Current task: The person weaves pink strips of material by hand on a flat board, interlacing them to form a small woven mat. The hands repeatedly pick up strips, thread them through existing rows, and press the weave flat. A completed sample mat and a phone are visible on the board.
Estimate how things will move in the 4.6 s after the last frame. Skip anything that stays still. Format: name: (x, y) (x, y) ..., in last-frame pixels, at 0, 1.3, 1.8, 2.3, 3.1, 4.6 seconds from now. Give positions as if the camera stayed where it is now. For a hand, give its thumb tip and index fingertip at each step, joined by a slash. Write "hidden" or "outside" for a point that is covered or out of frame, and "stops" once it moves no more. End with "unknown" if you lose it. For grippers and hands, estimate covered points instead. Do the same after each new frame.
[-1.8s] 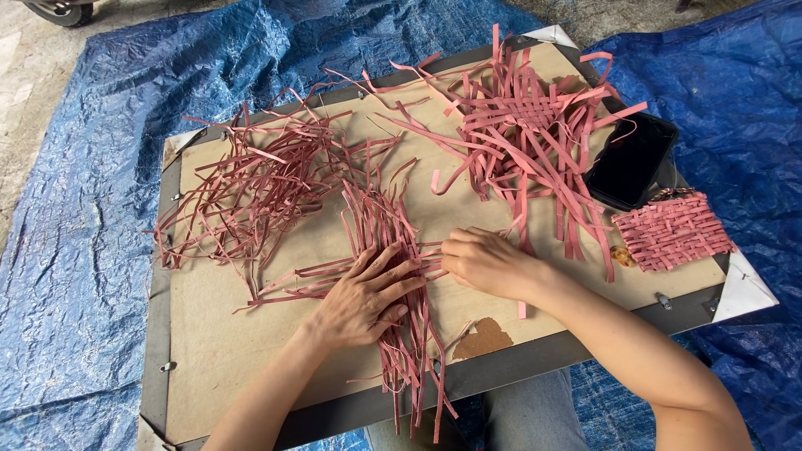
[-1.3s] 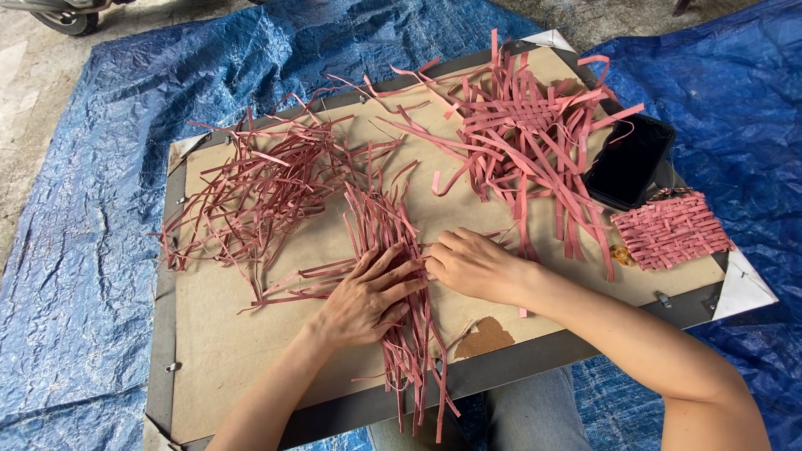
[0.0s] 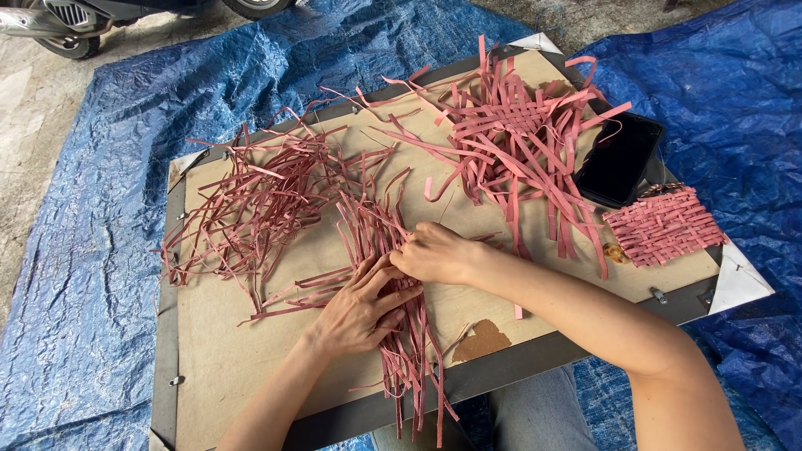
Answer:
left hand: (405, 313)/(424, 291) (403, 313)/(415, 304) (403, 314)/(416, 296) (400, 315)/(417, 291) (402, 319)/(399, 273) (406, 317)/(415, 290)
right hand: (409, 256)/(407, 261) (404, 279)/(411, 285) (398, 276)/(398, 280) (401, 284)/(404, 279) (425, 285)/(416, 288) (417, 289)/(419, 283)

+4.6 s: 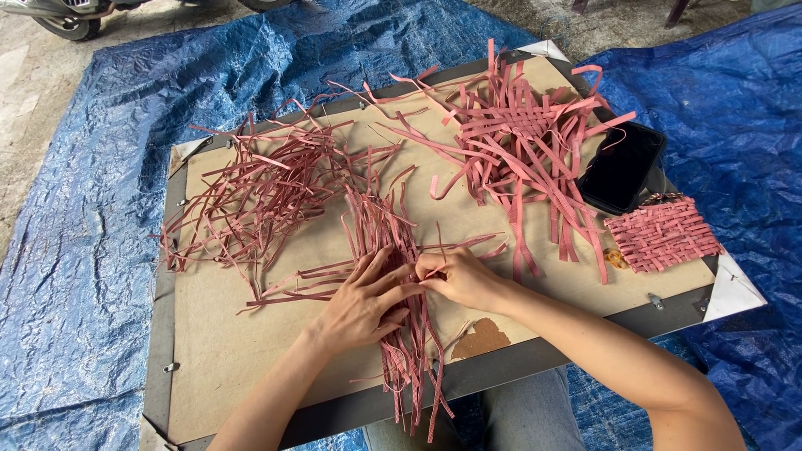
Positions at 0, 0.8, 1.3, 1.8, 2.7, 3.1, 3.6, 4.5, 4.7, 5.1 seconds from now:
right hand: (418, 288)/(420, 282) (433, 287)/(454, 286) (420, 334)/(429, 321) (413, 344)/(446, 329) (436, 256)/(436, 258) (452, 255)/(451, 251) (435, 255)/(441, 254) (433, 253)/(433, 253) (442, 249)/(443, 250) (464, 277)/(461, 279)

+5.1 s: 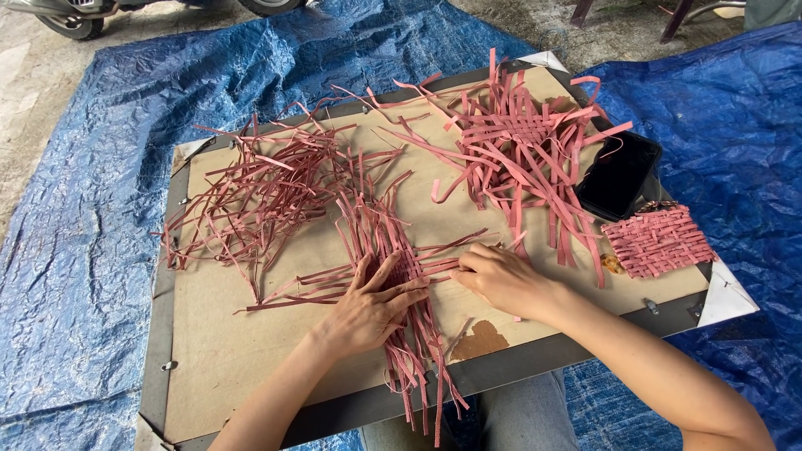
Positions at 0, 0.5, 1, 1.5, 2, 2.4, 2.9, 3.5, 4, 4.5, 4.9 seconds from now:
right hand: (466, 279)/(463, 282) (442, 277)/(437, 268) (438, 275)/(436, 272) (436, 283)/(425, 270) (438, 282)/(429, 271) (426, 319)/(424, 307) (430, 364)/(398, 356) (416, 395)/(394, 352) (404, 427)/(398, 370) (408, 395)/(418, 381) (440, 450)/(413, 402)

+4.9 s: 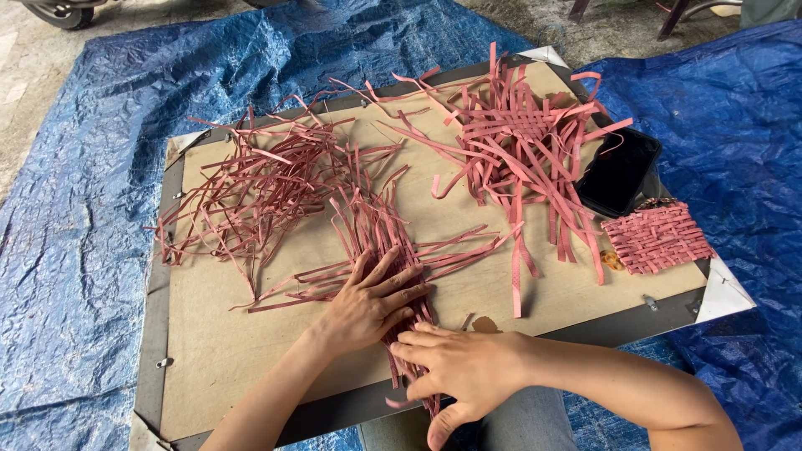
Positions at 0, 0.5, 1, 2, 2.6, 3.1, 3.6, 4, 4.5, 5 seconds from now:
tangled pile of thin pink strips: (261, 180) (261, 180) (261, 180) (246, 189) (248, 187) (254, 186) (253, 185) (252, 188) (265, 192) (263, 192)
right hand: (436, 446)/(408, 398) (484, 161)/(481, 162) (383, 161)/(377, 163) (318, 130)/(301, 133) (310, 118)/(314, 137) (348, 125)/(339, 135) (379, 60)/(348, 64) (373, 68)/(347, 75) (390, 165)/(387, 168) (352, 119)/(357, 120)

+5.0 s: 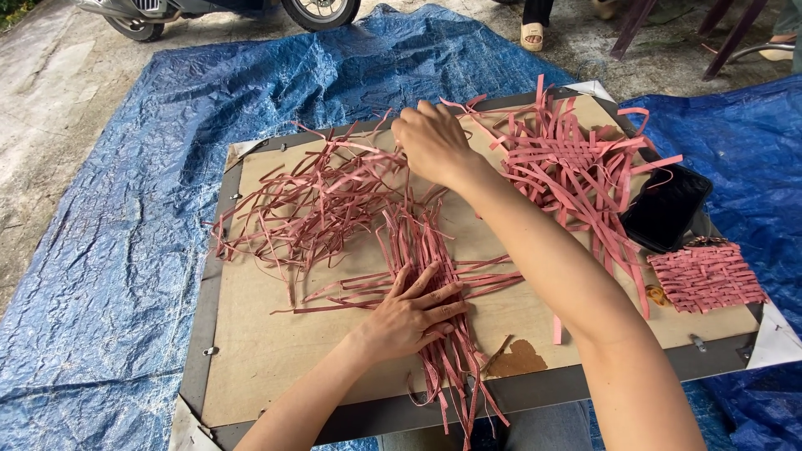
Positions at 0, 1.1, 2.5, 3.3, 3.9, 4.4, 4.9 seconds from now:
single long pink strip: hidden hidden hidden hidden (366, 164) (464, 242) (434, 250)
right hand: (403, 139)/(407, 141) (361, 153)/(359, 162) (322, 150)/(311, 161) (322, 175)/(326, 184) (378, 169)/(346, 168) (478, 249)/(460, 254) (444, 251)/(436, 260)

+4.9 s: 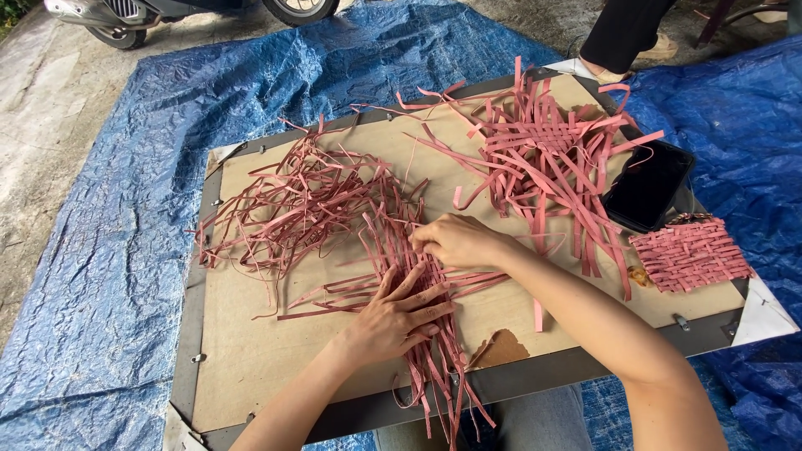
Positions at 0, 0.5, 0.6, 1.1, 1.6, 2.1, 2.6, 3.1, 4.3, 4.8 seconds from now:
single long pink strip: (417, 244) (440, 252) (453, 248) (498, 277) (477, 292) (479, 284) (493, 265) (503, 253) (317, 265) hidden
right hand: (427, 245)/(420, 255) (455, 252)/(444, 258) (462, 250)/(449, 249) (492, 265)/(489, 253) (475, 291)/(469, 271) (479, 277)/(480, 264) (487, 254)/(485, 244) (495, 236)/(483, 227) (334, 247)/(326, 263) (354, 224)/(352, 225)

